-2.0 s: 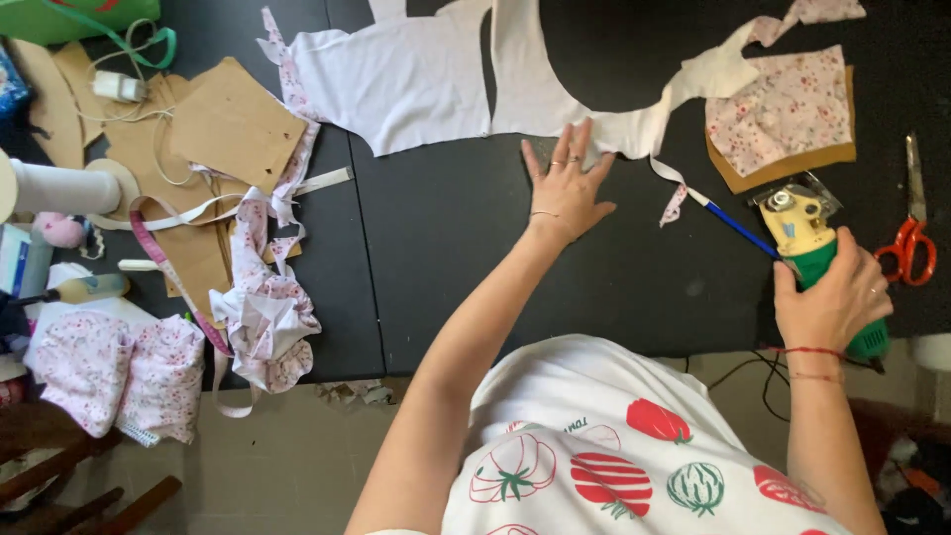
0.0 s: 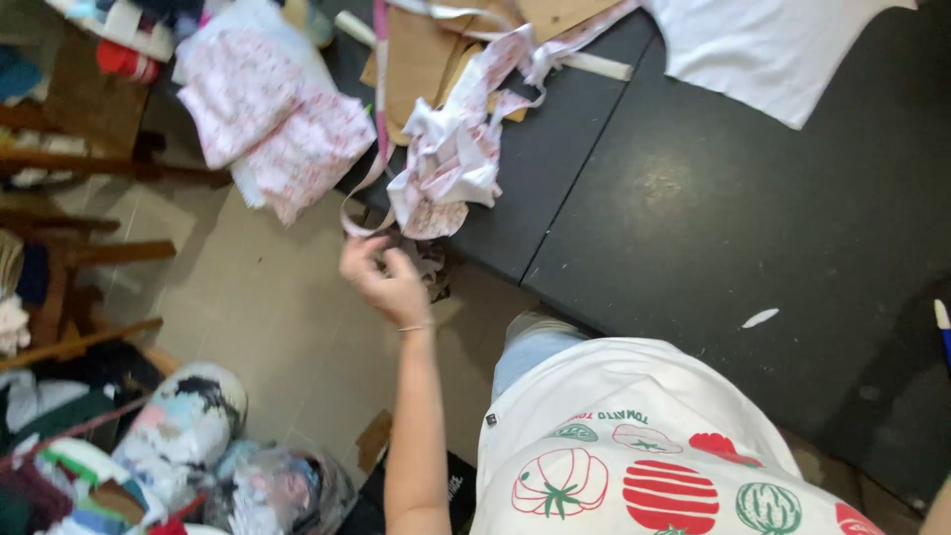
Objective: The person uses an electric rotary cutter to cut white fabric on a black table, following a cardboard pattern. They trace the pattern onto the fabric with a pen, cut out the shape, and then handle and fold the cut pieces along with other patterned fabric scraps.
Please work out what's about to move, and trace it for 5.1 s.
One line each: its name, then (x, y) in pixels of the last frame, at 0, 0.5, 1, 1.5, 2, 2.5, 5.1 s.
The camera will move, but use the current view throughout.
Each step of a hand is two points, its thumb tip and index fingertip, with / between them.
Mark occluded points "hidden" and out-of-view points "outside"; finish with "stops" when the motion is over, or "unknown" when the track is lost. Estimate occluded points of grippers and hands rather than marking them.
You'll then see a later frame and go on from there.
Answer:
white fabric piece with pointed corner: (773, 45) (756, 30) (769, 28) (738, 73) (770, 142) (738, 187) (738, 187)
left hand: (393, 255)/(380, 243) (670, 132)/(679, 95) (702, 124)/(723, 114) (650, 54)/(633, 52) (736, 160)/(724, 135) (724, 171)/(717, 139) (477, 310)/(475, 312)

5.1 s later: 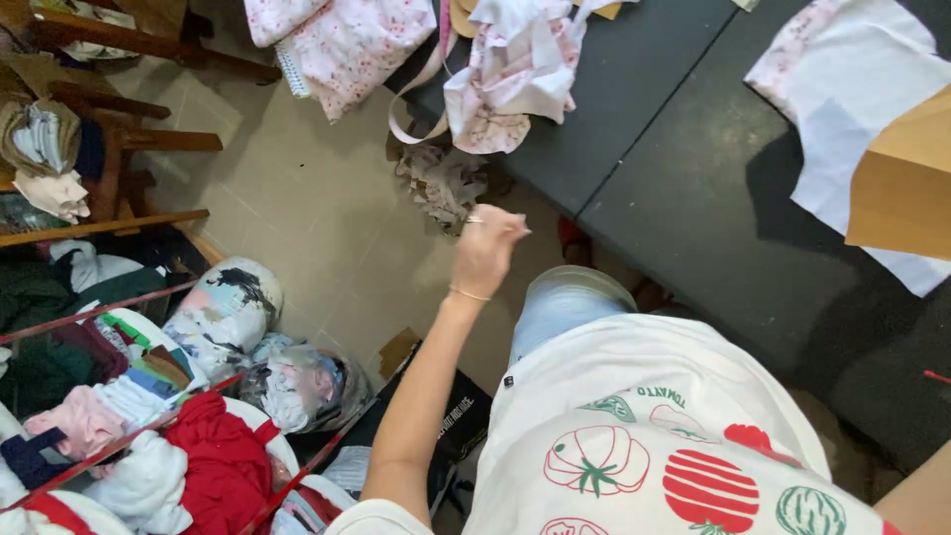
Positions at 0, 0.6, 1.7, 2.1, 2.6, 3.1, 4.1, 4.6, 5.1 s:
white fabric piece with pointed corner: (847, 104) (847, 104) (847, 104) (847, 104) (847, 104) (847, 104) outside outside outside
brown cardboard pattern: hidden outside (927, 166) (921, 167) (911, 171) (911, 171) (911, 171) outside outside
large white and floral fabric remnant: (513, 71) (513, 71) (513, 71) (513, 71) (513, 71) (513, 71) (538, 47) outside (747, 100)
left hand: (525, 229)/(522, 231) (640, 207)/(652, 203) (845, 220)/outside (868, 211)/outside (870, 225)/outside (744, 43)/(757, 29) outside outside (826, 50)/(814, 56)

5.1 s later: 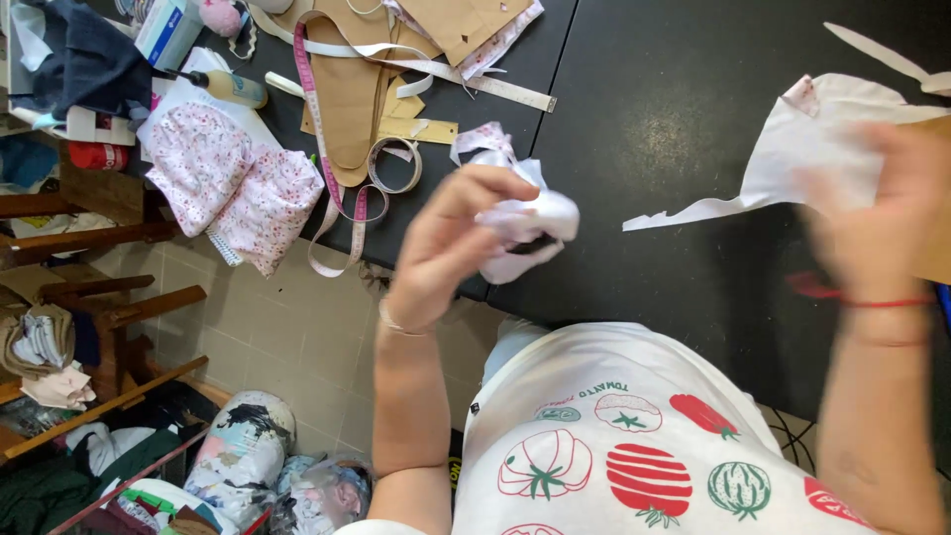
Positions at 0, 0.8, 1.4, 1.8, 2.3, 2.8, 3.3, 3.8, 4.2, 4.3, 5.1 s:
large white and floral fabric remnant: (517, 220) (547, 218) (646, 128) (630, 188) (631, 194) (704, 190) (683, 198) (674, 156) (643, 154) (634, 150) (623, 158)
left hand: (490, 225)/(488, 228) (388, 197)/(402, 219) (250, 136)/(263, 140) (439, 250)/(450, 216) (558, 268)/(548, 260) (458, 225)/(438, 186) (555, 273)/(539, 242) (489, 183)/(475, 187) (465, 180)/(440, 158) (477, 192)/(458, 171) (567, 253)/(560, 248)

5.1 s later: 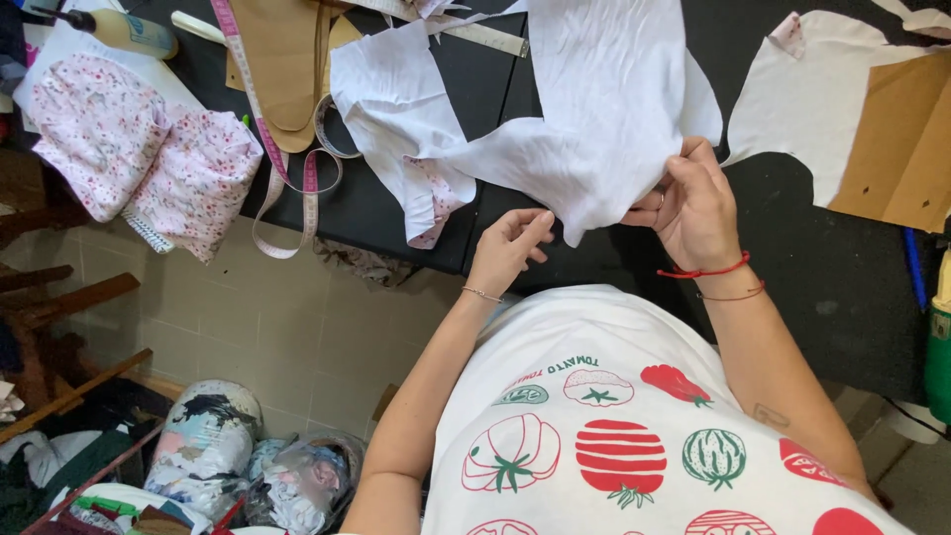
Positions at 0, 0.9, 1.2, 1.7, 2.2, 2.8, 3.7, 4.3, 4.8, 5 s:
large white and floral fabric remnant: (609, 111) outside outside (604, 124) (606, 137) (570, 178) (565, 143) (562, 121) stops
blue pen with white cap: (915, 267) (915, 267) (915, 267) (915, 267) (915, 267) (915, 267) (915, 267) (915, 267) (915, 267) (925, 248)
left hand: (553, 220)/(543, 214) outside outside (536, 259)/(532, 239) (530, 275)/(505, 301) (478, 317)/(460, 324) (597, 180)/(615, 162) (597, 186)/(594, 143) (605, 198)/(629, 173) (746, 150)/(745, 108)
right hand: (678, 164)/(674, 161) outside outside (736, 171)/(747, 146) (753, 174)/(762, 156) (712, 249)/(719, 205) (662, 198)/(650, 164) (677, 241)/(678, 211) outside (914, 279)/(935, 261)

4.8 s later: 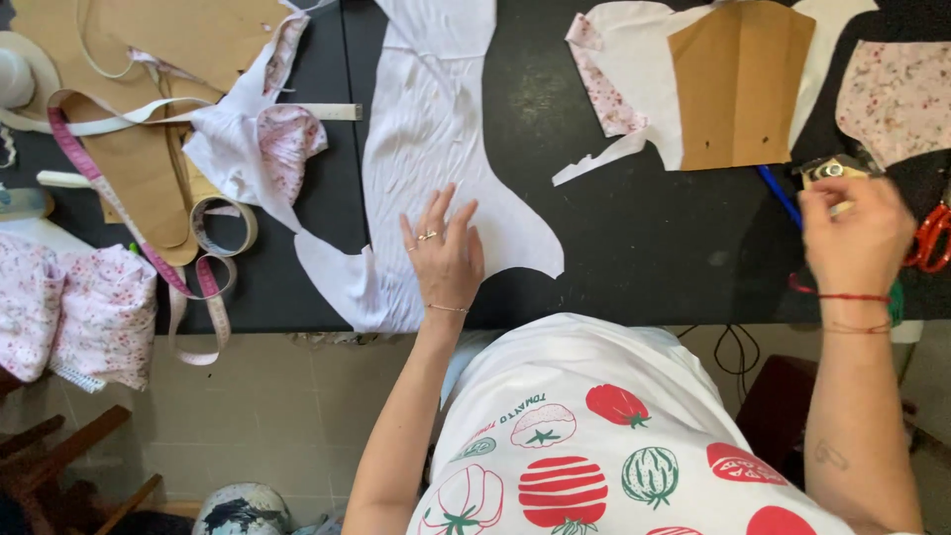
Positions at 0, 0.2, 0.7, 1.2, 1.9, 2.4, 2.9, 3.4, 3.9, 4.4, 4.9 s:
white fabric piece with pointed corner: (649, 77) (649, 77) (610, 77) (584, 71) (578, 67) (578, 67) (584, 61) (587, 52) stops
brown cardboard pattern: (737, 86) (737, 86) (700, 82) (666, 83) (660, 77) (648, 92) stops
blue pen with white cap: (779, 195) (778, 181) (883, 236) (785, 126) (753, 143) (741, 147) (737, 153) (792, 128) (795, 3) (826, 25) (755, 174)
left hand: (465, 227)/(473, 201) (573, 147)/(554, 112) (581, 100)/(562, 57) (659, 135)/(677, 90) (697, 146)/(712, 66) (665, 155)/(645, 74) (617, 167)/(623, 109) (700, 134)/(699, 61) (687, 95)/(707, 44) (675, 119)/(714, 42) (684, 124)/(719, 39)
right hand: (822, 191)/(820, 182) (781, 211)/(793, 189) (844, 213)/(845, 202) (733, 132)/(747, 105) (704, 146)/(717, 122) (698, 151)/(708, 123) (693, 151)/(703, 127) (762, 135)/(754, 98) (733, 1)/outside (770, 15)/(777, 17) (731, 149)/(733, 139)

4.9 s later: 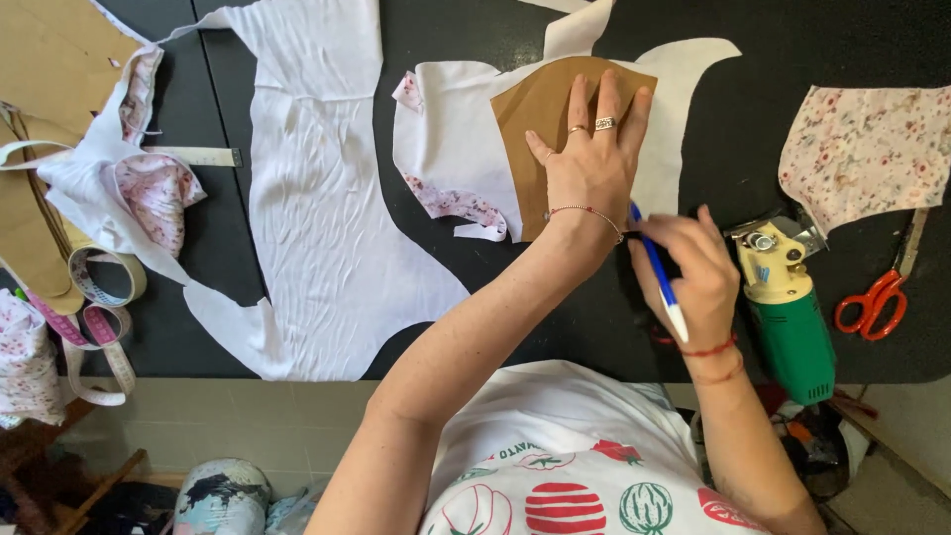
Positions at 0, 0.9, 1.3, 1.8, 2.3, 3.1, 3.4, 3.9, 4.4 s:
green and yellow electric rotary cutter: (785, 308) (785, 308) (785, 308) (785, 308) (785, 308) (786, 350) (712, 413) (652, 372) (652, 326)
brown cardboard pattern: (569, 144) (569, 144) (569, 144) (569, 144) (569, 144) (569, 144) (570, 153) outside (424, 2)
blue pen with white cap: (658, 272) (550, 149) (529, 31) (592, 37) (679, 245) (684, 263) stops
left hand: (608, 181)/(643, 92) (602, 241)/(606, 223) (590, 238)/(601, 193) (589, 238)/(607, 185) (507, 214)/(517, 124) (508, 151)/(480, 121) (511, 138)/(488, 87) outside (593, 234)/(607, 222)
right hand: (639, 235)/(640, 226) (514, 194)/(508, 182) (497, 67)/(500, 61) (534, 62)/(538, 61) (657, 262)/(681, 279) (753, 329)/(806, 313) (688, 393)/(692, 361) (621, 363)/(664, 352) (623, 329)/(680, 294)

